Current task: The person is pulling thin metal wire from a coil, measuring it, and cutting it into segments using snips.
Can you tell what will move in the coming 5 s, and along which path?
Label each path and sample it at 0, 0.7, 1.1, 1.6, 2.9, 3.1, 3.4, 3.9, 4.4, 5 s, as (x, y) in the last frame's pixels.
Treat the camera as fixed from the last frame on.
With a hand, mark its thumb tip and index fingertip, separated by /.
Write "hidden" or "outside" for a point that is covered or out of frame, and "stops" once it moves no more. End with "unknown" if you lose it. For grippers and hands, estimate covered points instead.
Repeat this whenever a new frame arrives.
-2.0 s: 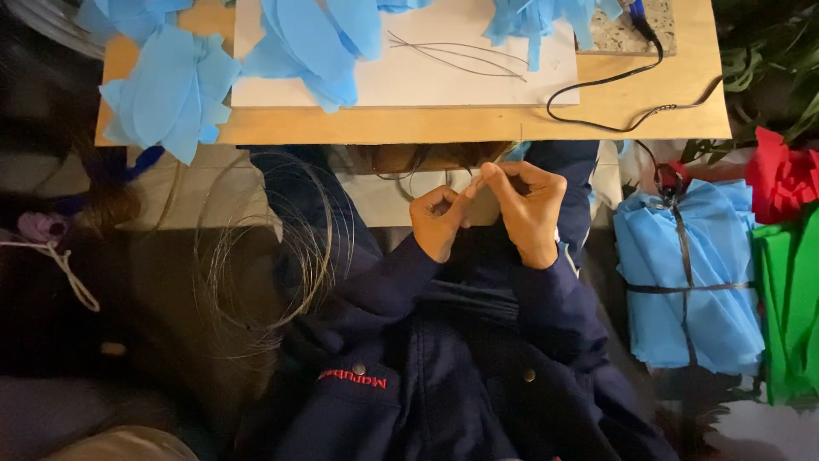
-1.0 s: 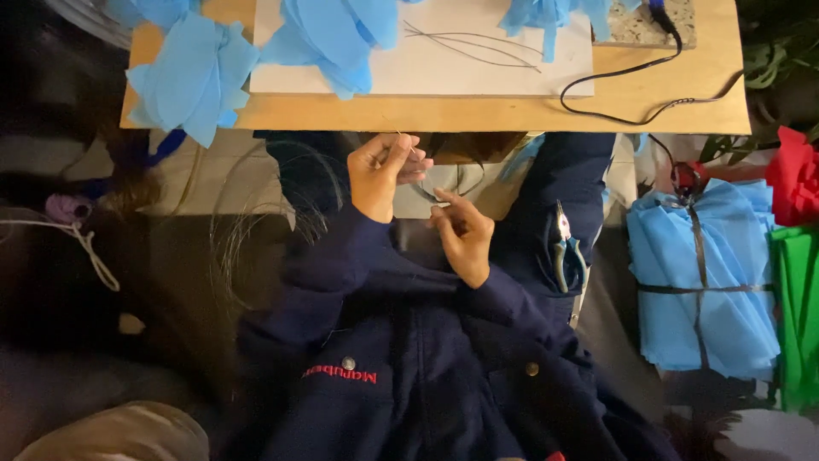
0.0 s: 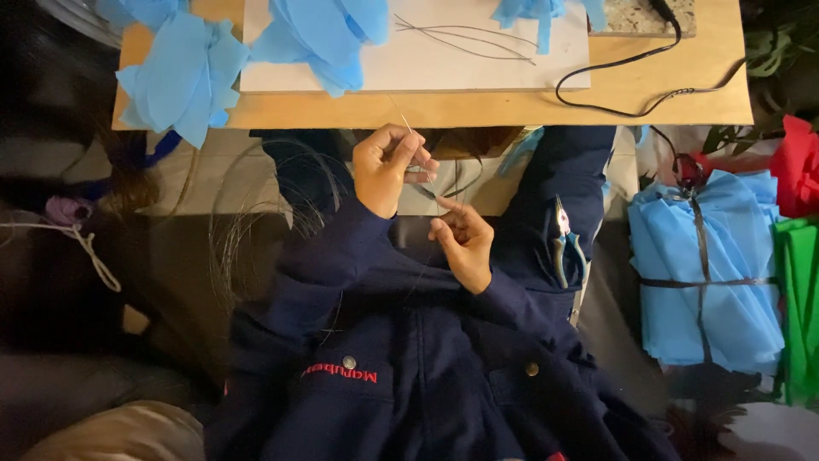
thin metal wire strands: (431, 183) (426, 185) (464, 192) (471, 199) (479, 168) (470, 158) (466, 160) (462, 159) stops
left hand: (415, 135)/(422, 142) (403, 117)/(412, 125) (422, 118)/(426, 116) (431, 127)/(434, 137) (437, 135)/(439, 135) (447, 138)/(449, 136) (453, 142)/(454, 139) stops
right hand: (436, 219)/(438, 195) (442, 230)/(439, 213) (482, 239)/(479, 221) (490, 245)/(487, 231) (504, 204)/(494, 180) (486, 182)/(478, 164) (475, 173)/(467, 158) (472, 169)/(466, 157) (462, 158)/(462, 147) (463, 158)/(459, 146)

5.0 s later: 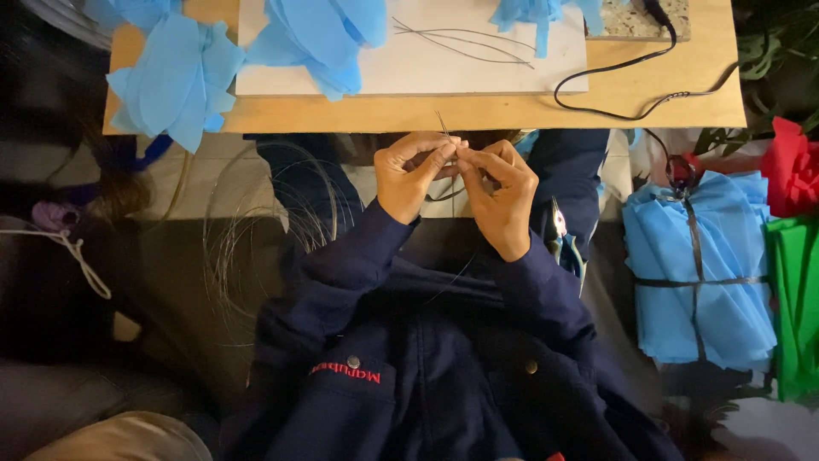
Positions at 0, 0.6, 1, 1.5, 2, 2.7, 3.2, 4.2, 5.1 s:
blue-handled pliers: (562, 238) (562, 238) (562, 238) (562, 238) (562, 238) (562, 238) (566, 237) (489, 216) (490, 203)
thin metal wire strands: (458, 163) (459, 164) (453, 178) (478, 185) (462, 148) (471, 192) stops
left hand: (453, 146)/(454, 140) (454, 145)/(455, 142) (437, 133)/(438, 138) (480, 173)/(473, 175) (443, 125)/(437, 137) (441, 186)/(442, 193) (431, 181)/(431, 187) (430, 188)/(433, 190) (436, 193)/(438, 196)
right hand: (462, 159)/(458, 147) (463, 156)/(459, 152) (456, 195)/(458, 189) (477, 190)/(479, 189) (488, 223)/(495, 195) (578, 232)/(577, 222) (551, 248)/(570, 253) (476, 246)/(477, 239) (479, 222)/(482, 223)

